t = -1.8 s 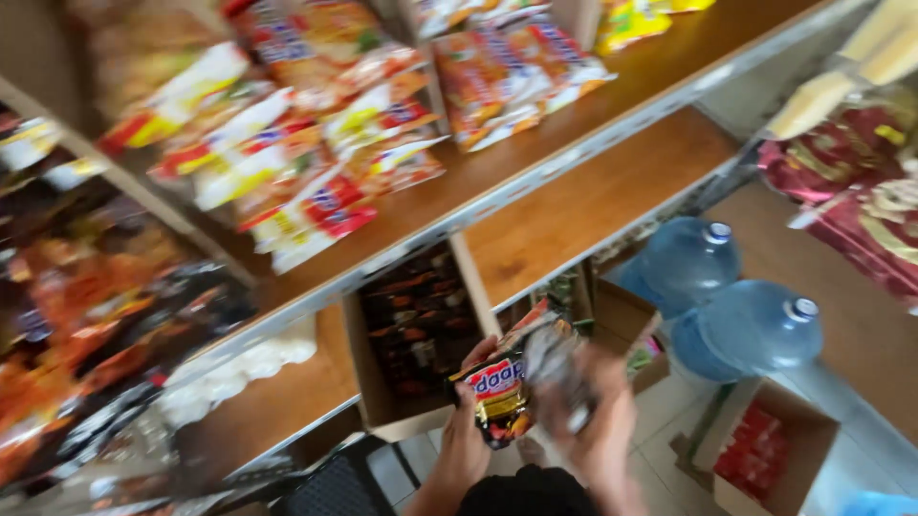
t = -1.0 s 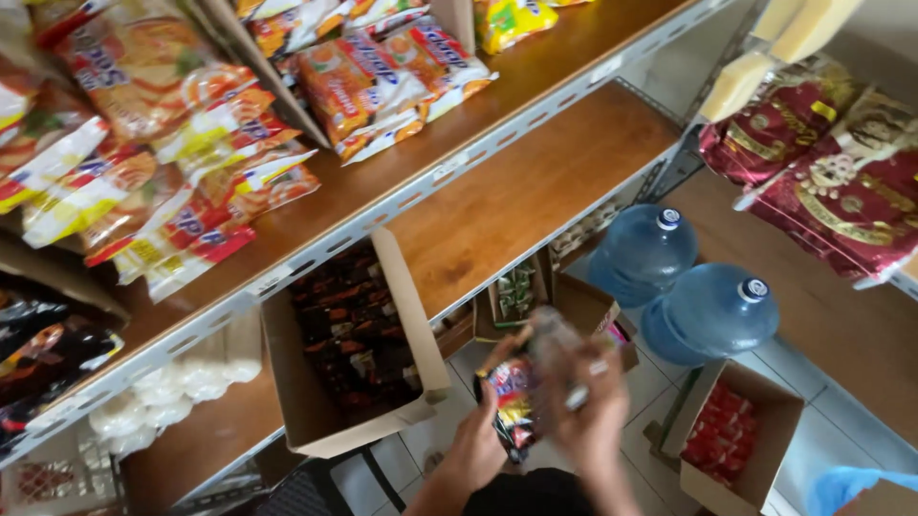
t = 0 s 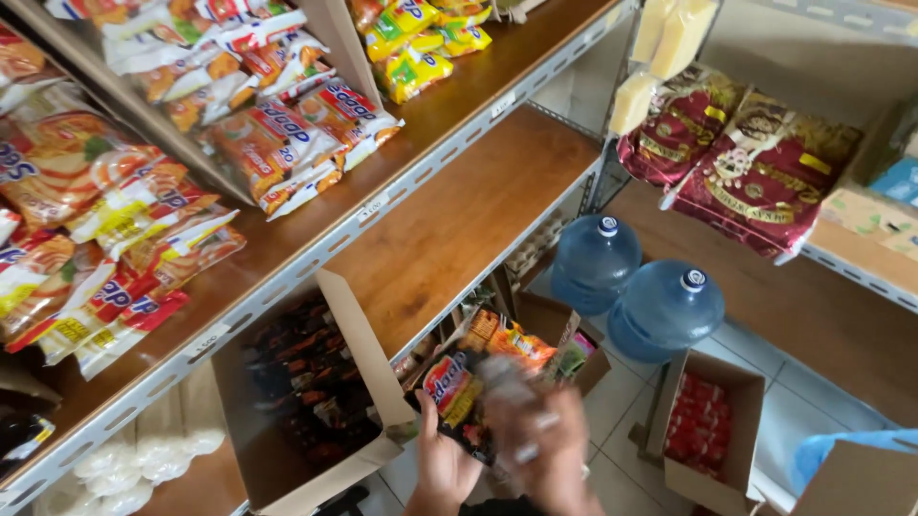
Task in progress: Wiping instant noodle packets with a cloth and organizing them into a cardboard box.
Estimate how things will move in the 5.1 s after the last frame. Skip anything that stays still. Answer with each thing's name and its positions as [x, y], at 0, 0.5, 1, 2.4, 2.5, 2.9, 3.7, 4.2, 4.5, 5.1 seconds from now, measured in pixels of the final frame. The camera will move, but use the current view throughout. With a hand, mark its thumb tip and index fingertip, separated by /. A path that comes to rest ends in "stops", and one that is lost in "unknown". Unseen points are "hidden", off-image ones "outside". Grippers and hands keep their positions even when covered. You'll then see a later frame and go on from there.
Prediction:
grey checked cloth: [508, 398] [549, 355] [582, 397] [502, 406] [502, 394] [522, 409] [551, 367] [552, 361] [582, 433] [488, 417]
black and orange noodle packet: [476, 376] [500, 410] [505, 413] [527, 367] [513, 366] [523, 375] [470, 385] [490, 396] [483, 416] [495, 378]
left hand: [421, 392]/[464, 366] [468, 410]/[501, 399] [435, 384]/[482, 382] [470, 403]/[485, 375] [463, 400]/[474, 355] [484, 417]/[496, 355] [414, 389]/[445, 358] [441, 391]/[466, 353] [415, 391]/[442, 378] [472, 431]/[464, 364]
right hand: [508, 423]/[508, 423] [543, 369]/[547, 347] [587, 367]/[579, 362] [498, 409]/[500, 381] [508, 409]/[505, 386] [511, 405]/[510, 378] [544, 368]/[543, 349] [551, 353]/[549, 336] [552, 400]/[546, 387] [488, 441]/[482, 425]

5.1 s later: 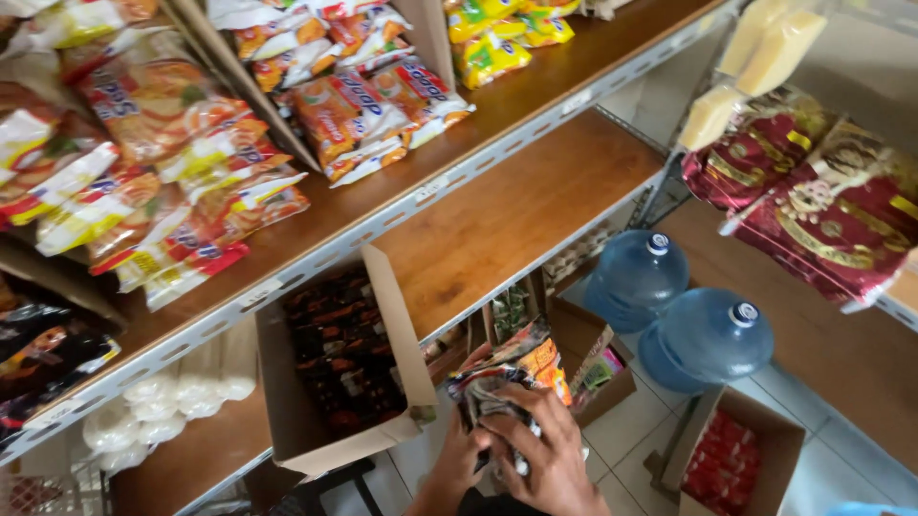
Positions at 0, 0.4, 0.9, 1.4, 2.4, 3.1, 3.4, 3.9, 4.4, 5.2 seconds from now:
grey checked cloth: [502, 413] [501, 373] [396, 391] [273, 413] [241, 439] [173, 439] [318, 441] [420, 438] [515, 446] [420, 376]
black and orange noodle packet: [514, 376] [450, 399] [382, 415] [194, 444] [57, 409] outside outside stops
left hand: [484, 424]/[485, 357] [430, 411]/[432, 373] [309, 458]/[287, 418] outside [96, 475]/outside outside [102, 482]/[84, 479] [373, 391]/[385, 377] [426, 384]/[428, 380] [388, 384]/[389, 357]
right hand: [498, 436]/[496, 419] [511, 391]/[511, 363] [445, 394]/[448, 377] [242, 413]/[238, 366] [236, 453]/[238, 437] [157, 435]/[155, 416] [304, 437]/[305, 424] [412, 416]/[413, 404] [524, 418]/[527, 409] [430, 394]/[430, 374]

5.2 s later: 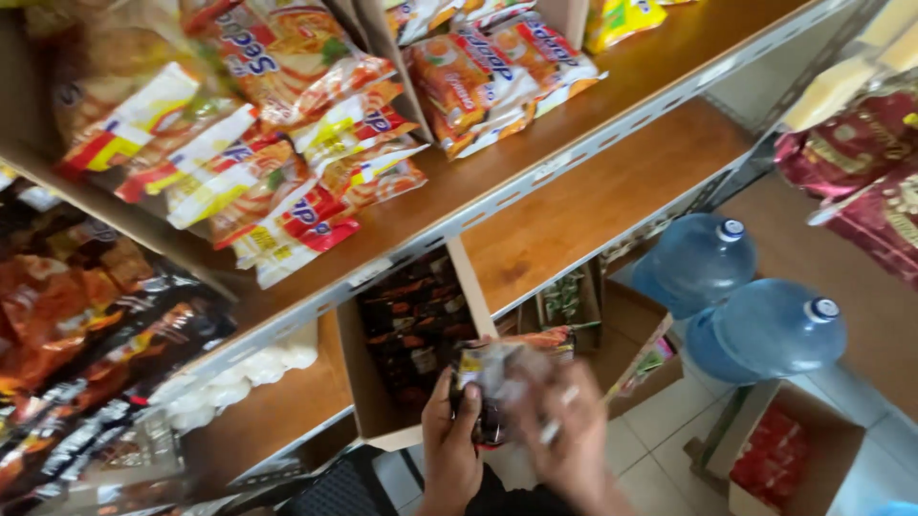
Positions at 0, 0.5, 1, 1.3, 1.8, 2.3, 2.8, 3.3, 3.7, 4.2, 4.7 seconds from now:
grey checked cloth: [509, 381] [658, 401] [671, 416] [665, 432] [679, 438] [637, 422] [656, 416] [654, 418] [731, 475] [684, 435] [740, 420]
black and orange noodle packet: [505, 376] [613, 384] [648, 375] [622, 366] [659, 384] [609, 361] [660, 367] [667, 375] [651, 393] [680, 377] [700, 398]
left hand: [469, 384]/[468, 352] [578, 391]/[590, 369] [579, 384]/[594, 372] [558, 383]/[573, 365] [604, 392]/[625, 382] [547, 373]/[575, 350] [597, 377]/[615, 367] [604, 373]/[628, 367] [582, 355]/[607, 341] [649, 399]/[626, 335] [666, 425]/[678, 363]
right hand: [518, 402]/[522, 381] [647, 418]/[660, 393] [664, 445]/[680, 437] [655, 437]/[675, 438] [678, 425]/[695, 400] [645, 441]/[665, 446] [651, 432]/[678, 432] [660, 429]/[673, 413] [731, 419]/[724, 405] [650, 424]/[667, 408] [719, 435]/[737, 423]

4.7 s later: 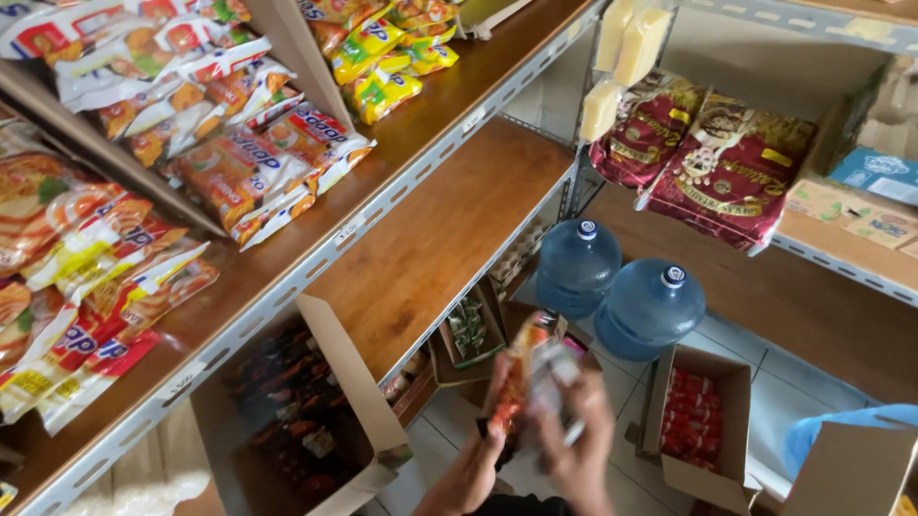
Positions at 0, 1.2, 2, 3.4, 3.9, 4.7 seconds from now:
grey checked cloth: [552, 384] [473, 420] [559, 397] [576, 385] [569, 367] [520, 416]
black and orange noodle packet: [516, 378] [480, 366] [509, 391] [516, 413] [501, 410] [517, 369]
left hand: [485, 414]/[502, 355] [413, 384]/[437, 341] [454, 410]/[497, 364] [461, 413]/[501, 372] [436, 397]/[480, 359] [471, 395]/[509, 384]
right hand: [541, 404]/[551, 387] [474, 454]/[464, 432] [548, 411]/[563, 386] [562, 374]/[565, 381] [555, 377]/[571, 361] [504, 440]/[503, 423]

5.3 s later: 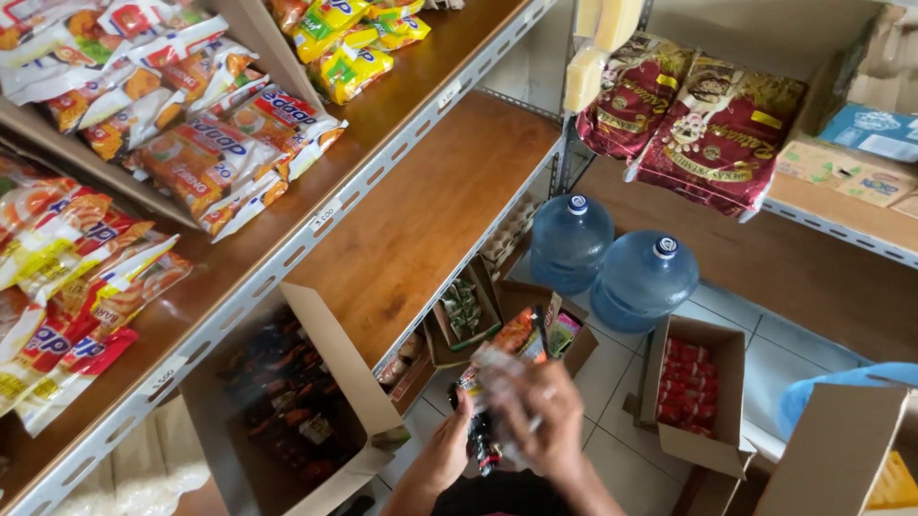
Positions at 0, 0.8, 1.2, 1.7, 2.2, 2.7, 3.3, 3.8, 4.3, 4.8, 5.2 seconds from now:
grey checked cloth: [505, 387] [515, 393] [572, 365] [556, 369] [585, 392] [563, 425] [568, 369] [562, 375] [544, 362] [481, 423] [470, 418]
black and orange noodle packet: [502, 376] [481, 371] [512, 389] [513, 400] [504, 388] [471, 390] [501, 390] [506, 409] [488, 396] [500, 368] [486, 354]
left hand: [473, 426]/[470, 394] [419, 373]/[464, 363] [456, 394]/[503, 387] [479, 394]/[523, 398] [439, 379]/[481, 381] [401, 363]/[424, 355] [454, 391]/[495, 384] [468, 412]/[499, 407] [473, 420]/[472, 377] [436, 389]/[471, 347] [430, 378]/[480, 360]
right hand: [503, 397]/[503, 381] [511, 399]/[519, 397] [566, 356]/[575, 336] [557, 367]/[558, 354] [585, 346]/[578, 338] [540, 390]/[531, 384] [551, 366]/[552, 362] [566, 356]/[563, 342] [566, 378]/[564, 375] [483, 445]/[480, 425] [474, 434]/[476, 419]

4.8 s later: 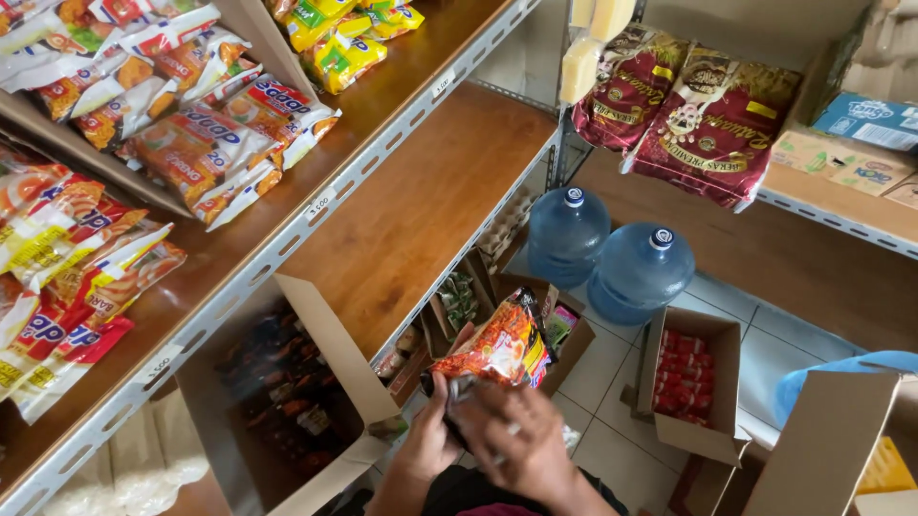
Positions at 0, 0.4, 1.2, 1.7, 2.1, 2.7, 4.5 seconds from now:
grey checked cloth: [476, 410] [466, 404] [555, 357] [570, 411] [520, 372] [440, 392] [419, 417]
black and orange noodle packet: [496, 355] [485, 342] [490, 391] [478, 391] [494, 350] [442, 365] outside
left hand: [432, 376]/[468, 335] [427, 365]/[477, 349] [450, 399]/[485, 391] [405, 359]/[442, 354] [435, 369]/[421, 328] [437, 412]/[431, 388] outside
right hand: [479, 431]/[475, 411] [470, 420]/[471, 405] [552, 346]/[549, 342] [541, 375]/[540, 363] [508, 373]/[510, 366] [433, 410]/[433, 369] [426, 425]/[421, 404]

